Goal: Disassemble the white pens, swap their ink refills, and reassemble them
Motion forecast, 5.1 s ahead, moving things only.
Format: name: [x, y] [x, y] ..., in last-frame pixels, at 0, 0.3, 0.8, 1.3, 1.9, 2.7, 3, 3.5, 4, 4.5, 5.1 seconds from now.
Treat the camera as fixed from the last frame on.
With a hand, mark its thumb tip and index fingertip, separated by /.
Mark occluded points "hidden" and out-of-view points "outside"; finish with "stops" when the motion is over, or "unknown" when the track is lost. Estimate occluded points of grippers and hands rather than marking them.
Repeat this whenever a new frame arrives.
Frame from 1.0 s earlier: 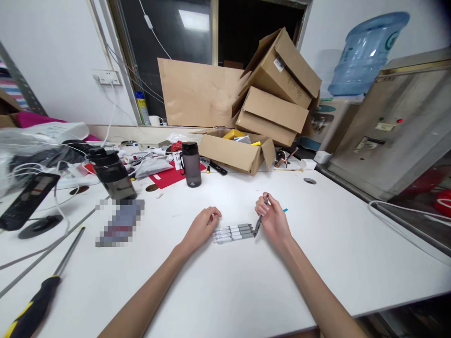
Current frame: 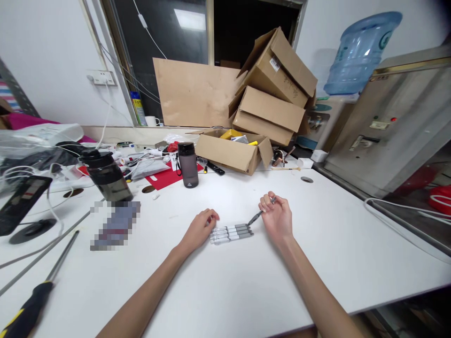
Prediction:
pen with dark grey grip: [261, 212] [262, 211] [261, 211] [263, 212] [257, 209] [232, 213] [232, 205] [229, 212] [228, 223] stops
left hand: [214, 220]/[220, 222] [214, 220]/[220, 222] [214, 220]/[220, 222] [214, 220]/[220, 222] [224, 217]/[228, 219] [224, 213]/[226, 216] [217, 206]/[216, 208] [214, 214]/[213, 217] [212, 225]/[213, 227] [212, 222]/[213, 227] [212, 216]/[214, 219]
right hand: [274, 196]/[274, 199] [276, 195]/[275, 198] [275, 195]/[276, 198] [276, 195]/[276, 198] [257, 200]/[257, 202] [246, 207]/[243, 214] [252, 201]/[250, 204] [247, 207]/[244, 210] [244, 218]/[241, 221] [244, 219]/[242, 222] [247, 213]/[242, 219]

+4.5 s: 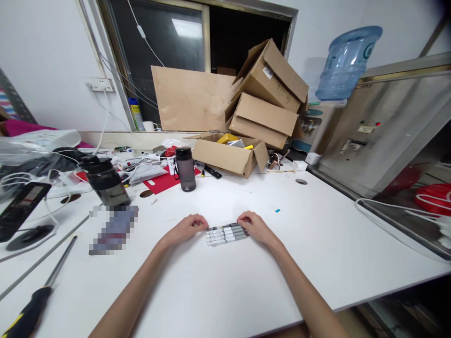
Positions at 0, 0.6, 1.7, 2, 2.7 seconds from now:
pen with dark grey grip: [224, 226] [225, 226] [226, 222] [226, 209] [224, 208]
bunch of white pens: [226, 236] [226, 236] [227, 230] [226, 217] [225, 215]
left hand: [209, 225]/[210, 230] [209, 219]/[210, 221] [210, 206]/[216, 201] [211, 196]/[216, 193] [210, 198]/[214, 196]
right hand: [240, 221]/[238, 224] [242, 215]/[238, 221] [240, 200]/[233, 201] [236, 191]/[230, 193] [235, 192]/[230, 197]

